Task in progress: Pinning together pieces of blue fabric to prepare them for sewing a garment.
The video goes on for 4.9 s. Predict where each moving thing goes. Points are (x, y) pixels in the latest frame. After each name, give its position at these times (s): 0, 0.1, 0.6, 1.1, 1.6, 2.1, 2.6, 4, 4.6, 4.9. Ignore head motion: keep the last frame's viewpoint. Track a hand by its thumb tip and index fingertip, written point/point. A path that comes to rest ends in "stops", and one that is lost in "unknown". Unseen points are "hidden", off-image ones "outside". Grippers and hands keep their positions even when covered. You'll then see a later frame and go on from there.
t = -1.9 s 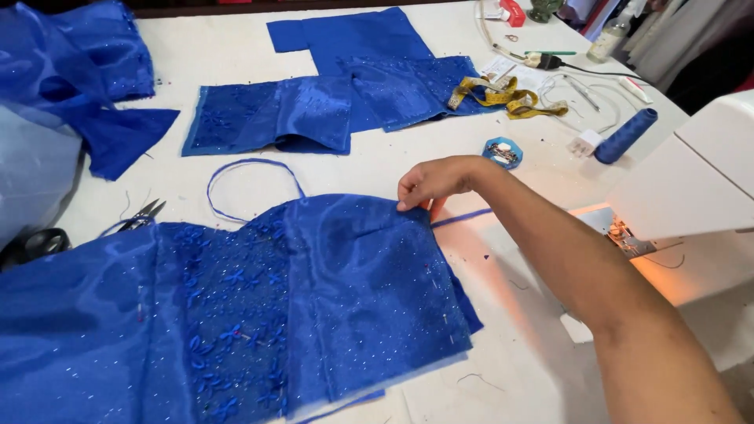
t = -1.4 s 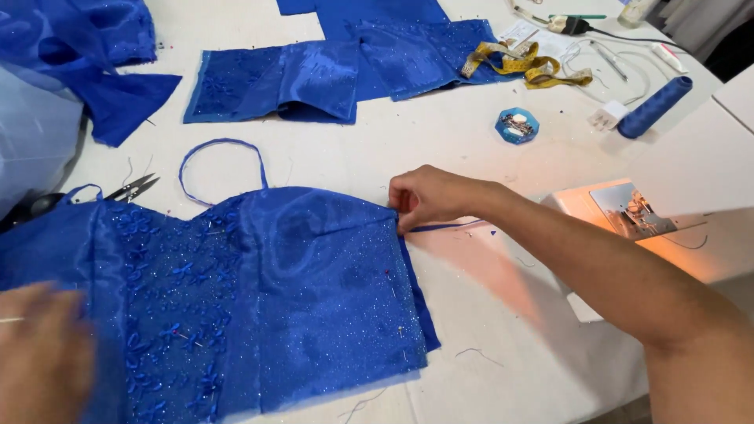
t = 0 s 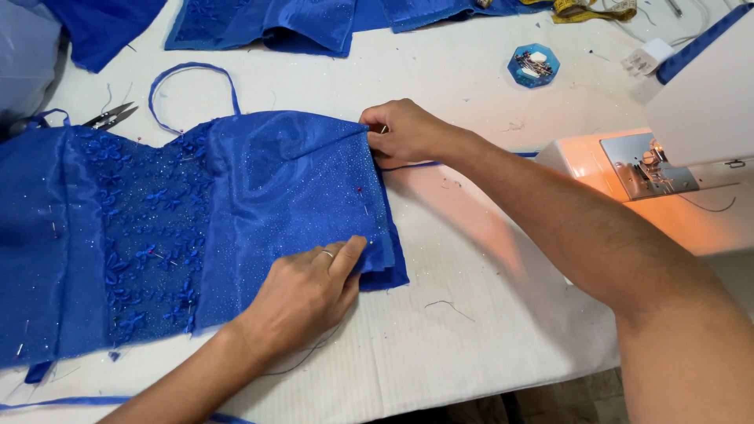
blue satin bodice with lace centre: (171, 236) (171, 236) (170, 235) (161, 239) (147, 243) (139, 246) (134, 239) (131, 240) stops
left hand: (356, 272)/(361, 240) (361, 273)/(357, 250) (367, 283)/(375, 272) (375, 284)/(382, 278) (369, 282)/(371, 287) (360, 295)/(379, 279) (319, 84)/(326, 88) (321, 82)/(327, 96) (327, 89)/(336, 82) (326, 94)/(334, 86)
right hand: (364, 140)/(363, 147) (368, 140)/(358, 142) (369, 135)/(362, 138) (363, 123)/(360, 128) (349, 111)/(346, 113) (341, 96)/(333, 92) (342, 83)/(338, 74) (343, 79)/(334, 80) stops

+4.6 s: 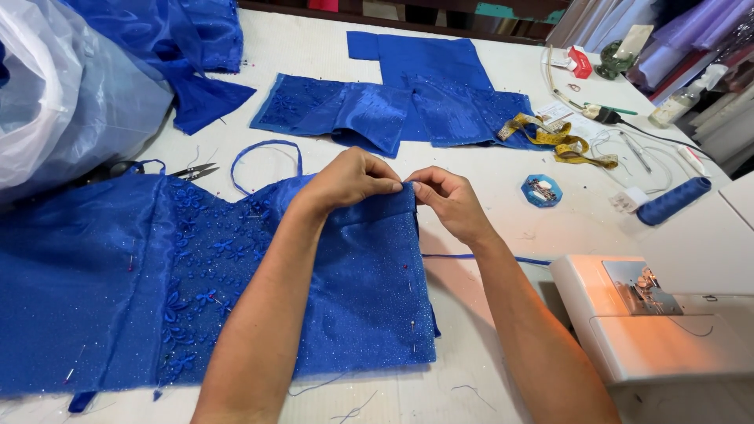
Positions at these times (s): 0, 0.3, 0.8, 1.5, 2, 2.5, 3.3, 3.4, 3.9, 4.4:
blue satin bodice with lace centre: (206, 283) (206, 282) (205, 285) (217, 278) (219, 285) (223, 289) (217, 280) (213, 279) (193, 278) (171, 285)
left hand: (398, 188)/(405, 184) (397, 192)/(404, 186) (397, 192)/(403, 187) (408, 341)/(414, 294) (377, 367)/(392, 341) (387, 342)/(391, 332) (305, 257)/(313, 258) (304, 257)/(311, 258) (278, 243)/(285, 244) (242, 224)/(248, 227)
right hand: (412, 182)/(403, 182) (411, 183)/(403, 183) (410, 184)/(403, 182) (402, 211)/(400, 208) (396, 213)/(397, 211) (398, 213)/(398, 212) (422, 218)/(421, 202) (435, 213)/(433, 205) (405, 297)/(393, 286) (420, 310)/(411, 299)

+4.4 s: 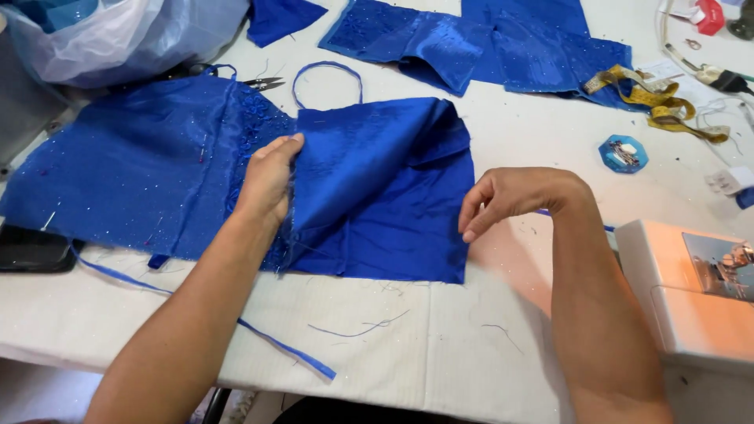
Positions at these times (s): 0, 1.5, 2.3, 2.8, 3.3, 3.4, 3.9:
blue satin bodice with lace centre: (236, 177) (257, 101) (229, 125) (260, 180) (256, 191) (257, 195) (244, 183)
left hand: (302, 136)/(307, 140) outside outside (173, 259)/(186, 239) (203, 282)/(217, 269) (196, 273)/(216, 255) (202, 272)/(204, 256)
right hand: (466, 244)/(458, 233) (461, 152)/(465, 155) (452, 179)/(449, 182) (468, 199)/(474, 199) (433, 99)/(444, 87) (424, 85)/(432, 73) (441, 53)/(445, 38)

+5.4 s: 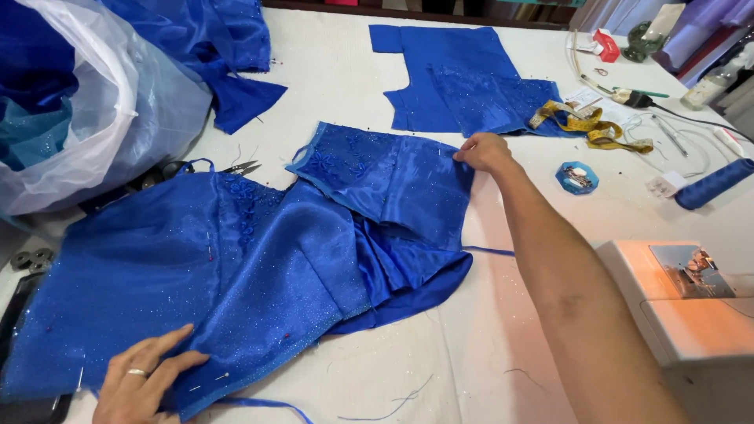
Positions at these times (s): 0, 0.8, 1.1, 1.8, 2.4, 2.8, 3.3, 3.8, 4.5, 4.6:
blue satin and lace side panel: (395, 179) (394, 180) (393, 179) (486, 137) (455, 182) (439, 180) (427, 181) (426, 194) (417, 164) (417, 131)
left hand: (190, 418)/(202, 358) (210, 389)/(203, 357) (212, 385)/(205, 354) (217, 413)/(207, 348) (350, 332)/(356, 275) (360, 318)/(382, 272) (374, 279)/(371, 265) (374, 278)/(369, 268) (379, 281)/(379, 273) (381, 283)/(381, 274)
right hand: (452, 155)/(462, 151) (461, 156)/(474, 156) (465, 143)/(480, 138) (506, 85)/(506, 72) (467, 158)/(468, 153) (452, 161)/(453, 156) (431, 172)/(433, 168) (398, 233)/(391, 223) (424, 120)/(424, 113) (413, 70)/(416, 65)

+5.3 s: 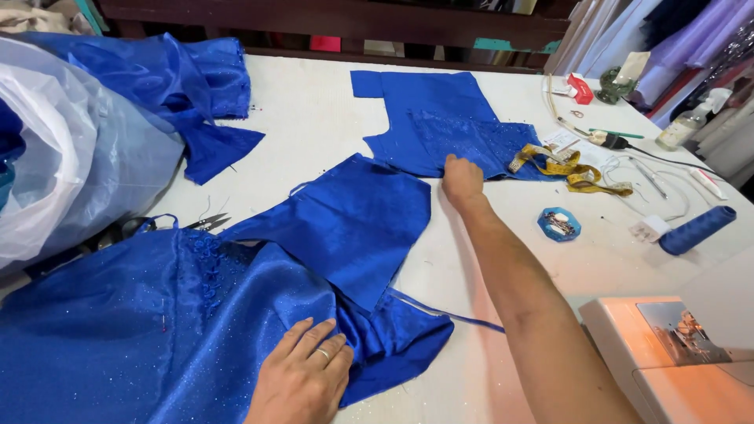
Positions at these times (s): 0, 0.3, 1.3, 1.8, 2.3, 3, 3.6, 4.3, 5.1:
blue satin bodice with lace centre: (200, 336) (193, 343) (179, 354) (172, 364) (170, 363) (167, 362) (142, 384) (149, 369) (138, 378)
blue satin and lace side panel: (474, 145) (448, 147) (415, 247) outside outside outside outside outside outside
left hand: (352, 357)/(351, 351) (346, 353)/(347, 347) (338, 352)/(339, 344) (317, 348)/(324, 336) (316, 354)/(324, 345) (318, 370)/(324, 341) (303, 345)/(318, 332) (309, 296)/(324, 289) (305, 274)/(305, 294)
right hand: (457, 175)/(452, 171) (450, 155)/(443, 147) (461, 180)/(472, 171) outside outside (370, 363)/(369, 342) (362, 395)/(365, 386) (333, 359)/(337, 349) outside

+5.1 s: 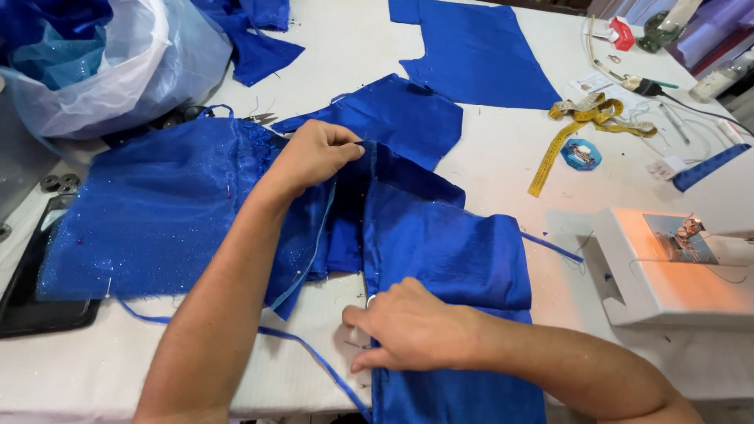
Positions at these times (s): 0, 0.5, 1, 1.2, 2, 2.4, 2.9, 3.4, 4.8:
blue satin and lace side panel: (448, 289) (450, 293) (529, 285) (513, 229) (471, 242) stops
left hand: (360, 149)/(361, 165) (360, 146)/(360, 161) (354, 137)/(361, 146) (351, 136)/(357, 145) (350, 134)/(358, 131) (348, 134)/(358, 130) (350, 134)/(358, 130) (353, 131)/(360, 137) (352, 132)/(359, 137)
right hand: (351, 370)/(359, 324) (391, 395)/(363, 383) (595, 250)/(593, 244) (720, 98)/(704, 58) (519, 147)/(521, 144) (520, 148)/(522, 146) (521, 148)/(523, 146) (524, 151)/(519, 138) (524, 152)/(520, 137)

